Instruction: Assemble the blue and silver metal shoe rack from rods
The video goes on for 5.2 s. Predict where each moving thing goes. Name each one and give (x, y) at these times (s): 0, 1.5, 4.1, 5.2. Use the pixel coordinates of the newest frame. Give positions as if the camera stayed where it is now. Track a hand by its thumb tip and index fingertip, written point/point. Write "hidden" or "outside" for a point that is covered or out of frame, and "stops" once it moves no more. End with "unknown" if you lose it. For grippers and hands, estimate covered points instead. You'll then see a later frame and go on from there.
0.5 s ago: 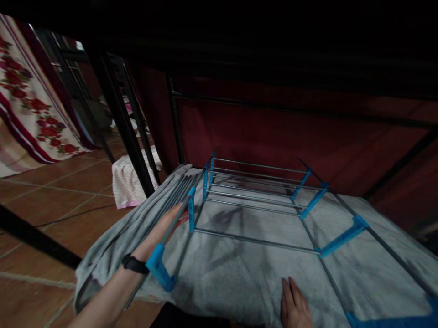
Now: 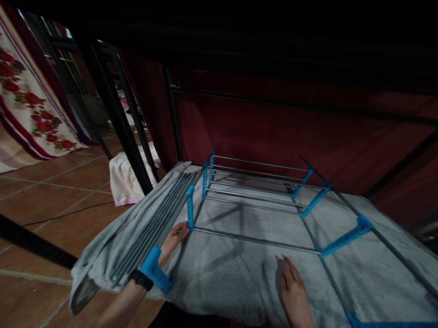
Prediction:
blue and silver shoe rack frame: (252, 212) (251, 203) (253, 204) (251, 209)
right hand: (282, 277)/(278, 261) (289, 250)/(284, 240) (328, 237)/(329, 234) (334, 245)/(335, 242)

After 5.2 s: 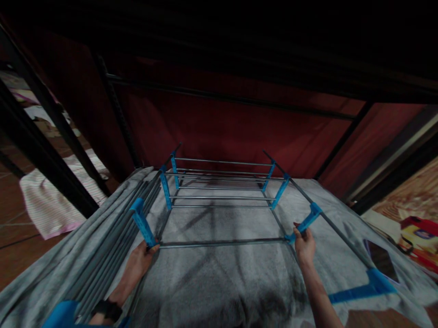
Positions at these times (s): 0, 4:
right hand: (295, 228)/(296, 225) (275, 265)/(273, 254)

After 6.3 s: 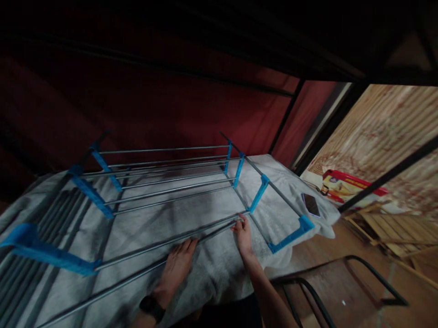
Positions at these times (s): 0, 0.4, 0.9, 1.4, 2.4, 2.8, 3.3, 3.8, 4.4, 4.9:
silver metal rod: (174, 258) (178, 253) (171, 257) (172, 240) (196, 213) (191, 204) (182, 201) (195, 217) (195, 227) (203, 230)
left hand: (184, 254)/(196, 241) (190, 252)/(199, 242) (185, 249)/(194, 238) (196, 228)/(205, 216) (221, 208)/(224, 201) (214, 205)/(219, 199) (207, 200)/(213, 194) (221, 212)/(225, 205) (218, 222)/(223, 212) (226, 227)/(229, 217)
right hand: (238, 221)/(239, 216) (236, 224)/(236, 220) (236, 227)/(234, 221) (234, 229)/(232, 224) (233, 231)/(231, 229) stops

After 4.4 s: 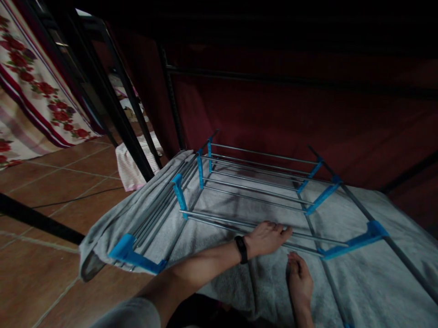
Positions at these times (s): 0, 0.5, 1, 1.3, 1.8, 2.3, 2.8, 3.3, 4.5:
silver metal rod: (257, 228) (263, 236) (262, 235) (252, 224) (250, 223) stops
left hand: (282, 238)/(290, 232) (290, 249)/(297, 241) (287, 249)/(295, 242) (278, 235)/(292, 232) (274, 233)/(290, 231) (273, 234)/(292, 233) (275, 235)/(290, 235) (273, 231)/(292, 230) (274, 232)/(292, 230)
right hand: (292, 260)/(290, 255) (293, 261)/(290, 256) (293, 260)/(290, 255) (302, 260)/(297, 252) (330, 246)/(330, 242) (331, 246)/(329, 240) (330, 247)/(330, 242) (332, 246)/(330, 243) (329, 246)/(327, 241)

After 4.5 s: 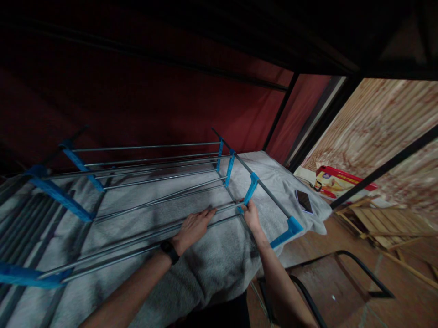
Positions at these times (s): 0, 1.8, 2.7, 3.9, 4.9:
left hand: (202, 221)/(216, 210) (202, 227)/(211, 216) (49, 286)/(43, 274) (205, 237)/(212, 231) (214, 225)/(220, 219)

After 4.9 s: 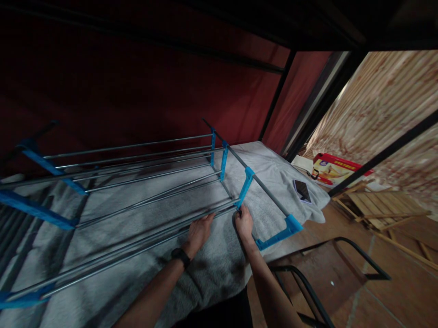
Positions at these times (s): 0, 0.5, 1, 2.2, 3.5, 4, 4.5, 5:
blue and silver shoe rack frame: (164, 200) (165, 201) (168, 206) (160, 208) (165, 208) (165, 207) (162, 207) (164, 204)
silver metal rod: (157, 233) (159, 235) (172, 229) (173, 230) (177, 228) (175, 228) (167, 230) (168, 228)
left hand: (210, 223)/(216, 216) (209, 223)/(216, 215) (204, 243)/(211, 231) (47, 313)/(43, 296) (53, 304)/(55, 291) (54, 304)/(53, 295) (57, 298)/(28, 296) (62, 291)/(51, 302)
right hand: (239, 214)/(238, 205) (239, 215)/(238, 206) (240, 217)/(242, 205) (160, 251)/(153, 249) (161, 250)/(157, 247) (160, 250)/(154, 247) (216, 234)/(212, 223) unknown

